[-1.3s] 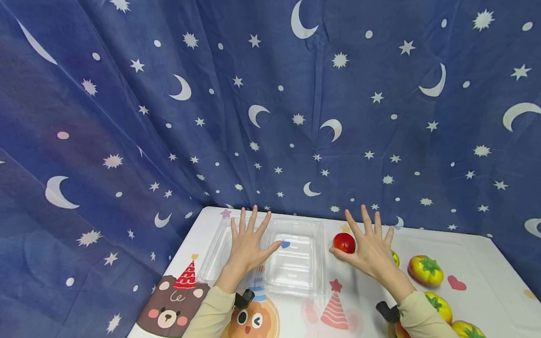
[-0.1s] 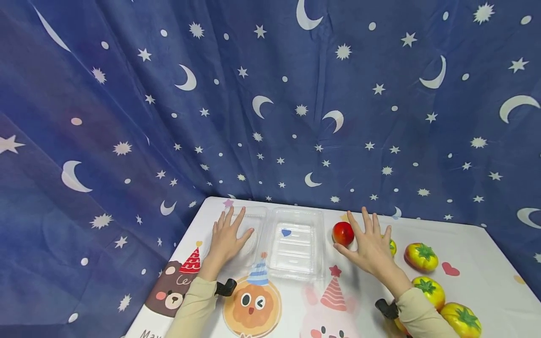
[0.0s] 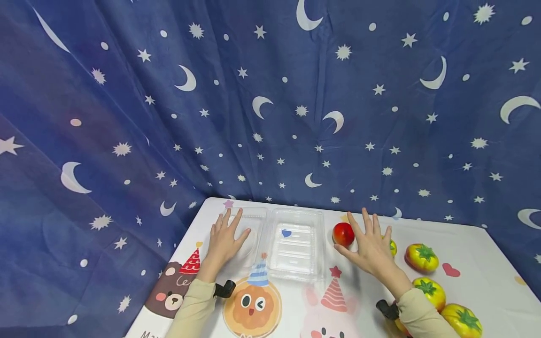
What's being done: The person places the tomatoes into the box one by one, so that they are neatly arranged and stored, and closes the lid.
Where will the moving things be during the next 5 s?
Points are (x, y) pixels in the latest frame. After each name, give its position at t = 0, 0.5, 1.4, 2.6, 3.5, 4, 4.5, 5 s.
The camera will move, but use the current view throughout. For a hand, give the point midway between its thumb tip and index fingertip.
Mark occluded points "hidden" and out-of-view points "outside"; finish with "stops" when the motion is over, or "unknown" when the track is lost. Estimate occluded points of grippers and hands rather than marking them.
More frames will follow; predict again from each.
red-yellow tomato: (342, 234) (342, 234) (342, 234) (342, 231) (342, 228) (343, 222) (344, 220) (346, 219)
left hand: (245, 220) (234, 225) (221, 228) (214, 227) stops
right hand: (342, 229) (340, 230) (343, 230) (344, 230) (343, 229) (343, 224) (346, 221) (347, 219)

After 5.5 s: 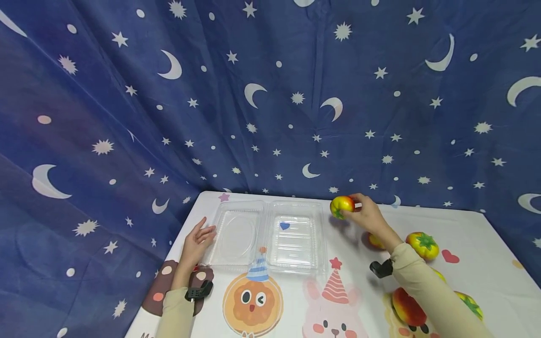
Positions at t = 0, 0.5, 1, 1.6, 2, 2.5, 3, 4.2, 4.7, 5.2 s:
red-yellow tomato: (342, 207) (333, 201) (306, 204) (285, 217) (282, 221) (283, 219) stops
right hand: (345, 204) (336, 197) (308, 200) (286, 212) (281, 216) (282, 214) (285, 212) (399, 215) (421, 236) (427, 240)

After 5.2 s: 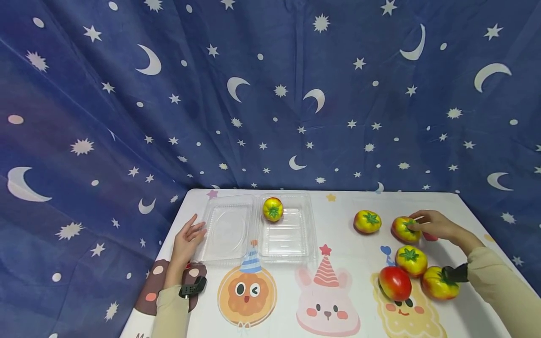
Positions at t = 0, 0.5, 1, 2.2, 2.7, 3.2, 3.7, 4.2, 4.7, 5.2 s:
red-yellow tomato: (407, 229) (408, 227) (398, 214) (323, 199) (288, 211) (276, 222) (272, 227) stops
right hand: (408, 223) (411, 220) (400, 207) (324, 193) (290, 204) (277, 217) (272, 224) (274, 222) (296, 203) (346, 194)

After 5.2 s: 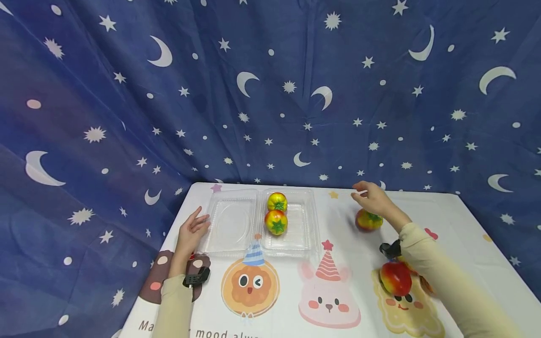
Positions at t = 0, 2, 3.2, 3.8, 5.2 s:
red-yellow tomato: (369, 220) (356, 215) (297, 219) (283, 232) (274, 238)
right hand: (350, 192) (358, 211) (298, 216) (283, 229) (274, 237)

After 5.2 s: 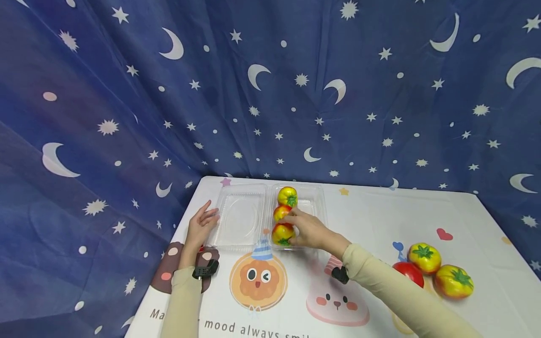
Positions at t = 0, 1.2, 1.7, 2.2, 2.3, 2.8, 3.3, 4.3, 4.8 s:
right hand: (283, 233) (287, 219) (286, 214) (289, 207) (289, 207) (287, 208) (288, 206) (368, 206) (421, 232)

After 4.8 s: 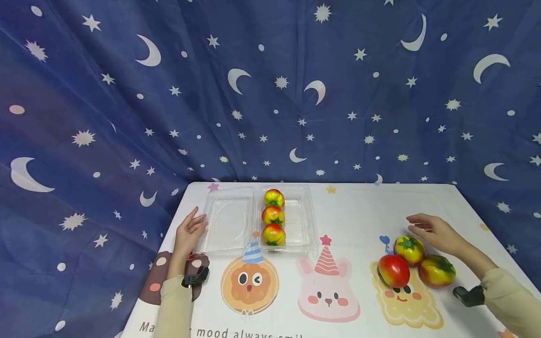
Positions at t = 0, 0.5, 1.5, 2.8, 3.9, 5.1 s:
red-yellow tomato: (409, 250) (407, 248) (393, 233) (321, 206) (295, 207) (294, 200)
right hand: (403, 225) (403, 236) (390, 223) (320, 198) (293, 201) (308, 195)

